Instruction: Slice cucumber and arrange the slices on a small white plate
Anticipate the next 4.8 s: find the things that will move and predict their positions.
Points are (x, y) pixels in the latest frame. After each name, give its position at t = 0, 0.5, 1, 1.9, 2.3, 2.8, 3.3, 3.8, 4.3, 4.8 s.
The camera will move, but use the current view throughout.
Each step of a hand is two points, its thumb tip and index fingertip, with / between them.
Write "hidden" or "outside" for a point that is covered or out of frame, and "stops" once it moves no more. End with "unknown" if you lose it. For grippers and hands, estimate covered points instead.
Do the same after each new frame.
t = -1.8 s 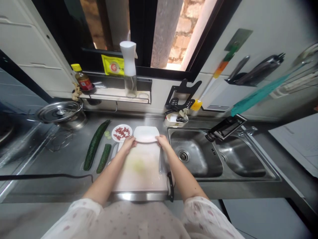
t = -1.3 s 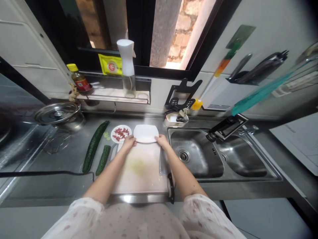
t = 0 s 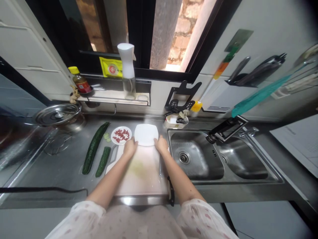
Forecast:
short cucumber piece: (103, 162) (103, 159) (104, 156) (126, 171) (126, 171) (127, 170) (125, 173) stops
black-handled cleaver: (167, 177) (167, 177) (166, 171) (165, 170) (165, 170) (160, 168) (145, 167) (139, 168) (140, 172) (141, 173)
left hand: (137, 142)/(136, 139) (114, 151)/(113, 146) (108, 157)/(102, 151) (127, 172)/(128, 163) (128, 172)/(129, 163) (131, 171)/(132, 162) (132, 169)/(135, 164) stops
right hand: (155, 139)/(159, 137) (166, 163)/(166, 162) (167, 174)/(170, 170) (166, 174)/(170, 171) (166, 174)/(170, 172) (163, 172)/(163, 170) (149, 174)/(149, 173) (145, 176)/(144, 174) (147, 180)/(145, 178) (148, 181)/(146, 179)

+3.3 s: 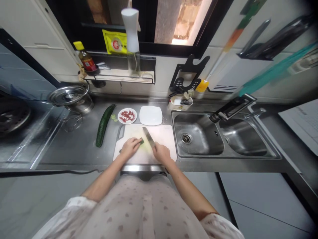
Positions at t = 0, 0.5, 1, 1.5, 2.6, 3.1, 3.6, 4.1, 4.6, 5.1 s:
black-handled cleaver: (151, 141) (146, 141) (147, 144) (147, 145) (143, 139) stops
right hand: (155, 147)/(154, 147) (151, 149)/(150, 148) (153, 151)/(151, 151) (154, 152)/(152, 151) (149, 145)/(148, 145) (148, 144)/(147, 143) (150, 147)/(148, 146) (149, 146)/(147, 145) stops

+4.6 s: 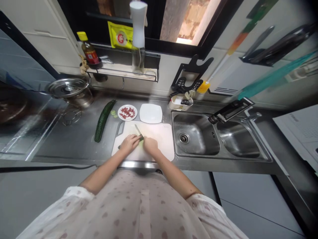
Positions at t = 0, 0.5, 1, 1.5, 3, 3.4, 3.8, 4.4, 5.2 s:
black-handled cleaver: (141, 135) (142, 136) (142, 137) (142, 137) (143, 138) (145, 141) (142, 137) (146, 143) (151, 145)
right hand: (146, 142)/(145, 140) (147, 143)/(145, 142) (148, 144)/(146, 143) (146, 142)/(145, 142) (148, 145)/(147, 144) (150, 147)/(148, 147) (148, 144)/(146, 143) (152, 151)/(150, 150) (156, 152)/(156, 151)

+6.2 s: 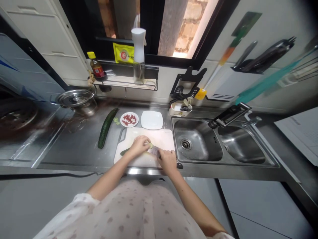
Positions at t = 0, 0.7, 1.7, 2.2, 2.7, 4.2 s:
black-handled cleaver: (157, 152) (160, 149) (159, 150) (156, 145) (148, 143) (143, 139)
thin cucumber slice: (150, 145) (130, 132) stops
left hand: (150, 145)/(150, 143) (130, 131)/(129, 131) (131, 131)/(129, 129) (136, 141)/(136, 140) (141, 144)/(143, 143) (141, 145)/(143, 143)
right hand: (159, 155)/(159, 151) (164, 155)/(165, 152) (163, 155)/(163, 152) (160, 151)/(160, 153) (151, 149)/(152, 151) (147, 146)/(147, 146)

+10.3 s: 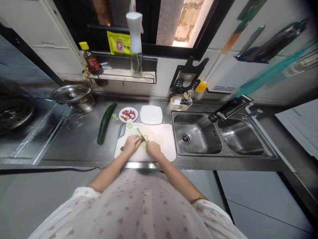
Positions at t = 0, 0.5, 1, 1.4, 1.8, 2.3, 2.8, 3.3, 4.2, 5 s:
black-handled cleaver: (143, 137) (146, 143) (143, 137) (145, 141) (149, 146) (152, 146) (156, 141) stops
thin cucumber slice: (146, 137) (146, 137) (146, 137) (146, 137) (146, 137) (146, 137) (146, 137) (146, 138) (133, 127) (132, 127)
left hand: (141, 140)/(143, 139) (141, 140)/(143, 139) (141, 140)/(143, 139) (141, 140)/(143, 139) (141, 140)/(143, 139) (141, 140)/(143, 139) (142, 138)/(142, 136) (146, 137)/(145, 137) (130, 127)/(130, 124) (132, 127)/(132, 127)
right hand: (149, 145)/(148, 145) (152, 150)/(151, 151) (149, 145)/(147, 145) (152, 148)/(150, 149) (155, 154)/(154, 154) (157, 153)/(157, 154) (160, 148)/(160, 149) stops

